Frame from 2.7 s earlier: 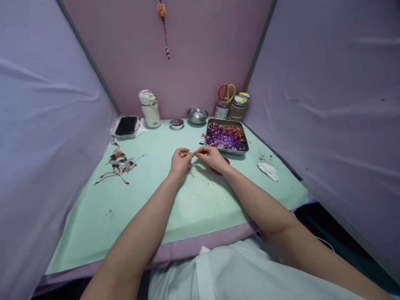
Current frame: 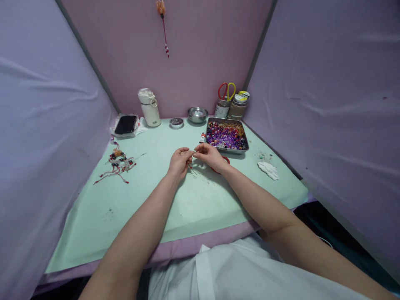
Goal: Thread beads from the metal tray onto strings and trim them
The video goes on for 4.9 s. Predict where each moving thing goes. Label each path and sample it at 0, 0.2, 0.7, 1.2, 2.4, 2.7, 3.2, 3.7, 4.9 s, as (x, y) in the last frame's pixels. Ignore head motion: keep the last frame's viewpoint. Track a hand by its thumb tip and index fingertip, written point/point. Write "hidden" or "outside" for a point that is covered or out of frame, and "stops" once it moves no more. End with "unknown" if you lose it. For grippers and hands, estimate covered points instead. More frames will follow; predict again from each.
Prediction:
left hand: (195, 151)/(188, 149) (195, 151)/(188, 149) (195, 150)/(188, 148) (195, 151)/(188, 148) (195, 152)/(191, 149) (196, 153)/(193, 149) (197, 152)/(196, 149) (197, 152)/(194, 151) (198, 152)/(192, 150)

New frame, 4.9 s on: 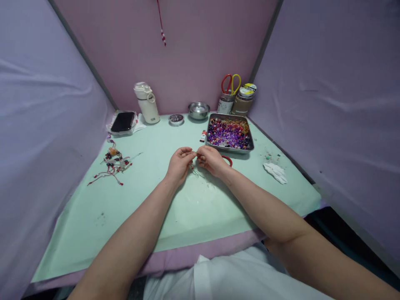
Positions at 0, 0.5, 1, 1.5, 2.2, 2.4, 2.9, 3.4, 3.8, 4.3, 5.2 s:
thin beaded string: (191, 167) (190, 167) (190, 158) (192, 165) stops
left hand: (197, 153)/(191, 150) (197, 155)/(190, 150) (192, 160)/(189, 151) (193, 156)/(187, 150) (196, 155)/(188, 150) (195, 153)/(189, 151) (194, 153)/(187, 150) (193, 153)/(186, 150) (193, 154)/(187, 151) (193, 153)/(187, 151) (196, 154)/(188, 150)

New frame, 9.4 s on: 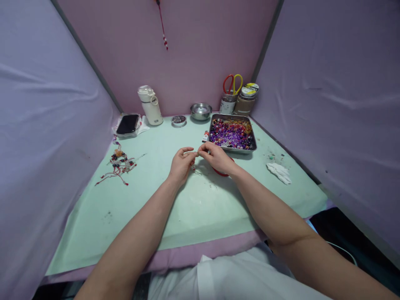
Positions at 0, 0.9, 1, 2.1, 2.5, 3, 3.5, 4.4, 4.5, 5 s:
left hand: (198, 153)/(192, 149) (199, 154)/(193, 149) (199, 154)/(192, 149) (198, 153)/(194, 150) (200, 155)/(199, 158) (199, 155)/(198, 156) (196, 152)/(194, 152) (184, 148)/(182, 149) (186, 148)/(185, 147) (194, 167)/(190, 166)
right hand: (200, 151)/(199, 154) (201, 150)/(199, 155) (202, 149)/(198, 153) (201, 152)/(200, 155) (200, 153)/(199, 156) (200, 153)/(199, 156) (200, 153)/(197, 153) (193, 166)/(195, 169) (195, 163)/(195, 165) (203, 155)/(201, 154)

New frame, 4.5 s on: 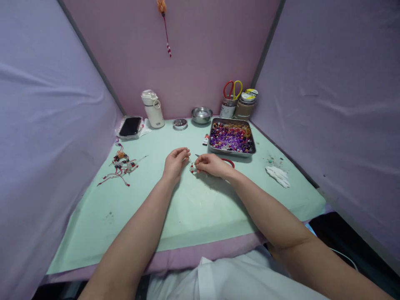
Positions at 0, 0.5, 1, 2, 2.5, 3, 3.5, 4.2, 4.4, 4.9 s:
thin beaded string: (193, 168) (193, 165) (185, 163) (193, 164) (194, 162) (194, 161) (188, 160) (181, 157) (181, 158) (187, 159)
left hand: (188, 151)/(186, 150) (195, 169)/(191, 168) (179, 162)/(183, 164) (198, 161)/(200, 163) (197, 159)/(198, 161) (197, 159)/(198, 161) (197, 158)/(197, 161) (197, 160)/(198, 165) (199, 159)/(201, 163) (203, 161)/(205, 165)
right hand: (196, 166)/(196, 167) (204, 158)/(202, 157) (211, 162)/(208, 165) (204, 160)/(202, 163) (203, 159)/(200, 160) (204, 158)/(202, 160) (223, 131)/(221, 132) (212, 143)/(212, 144) (216, 137)/(217, 139) (221, 123)/(220, 125)

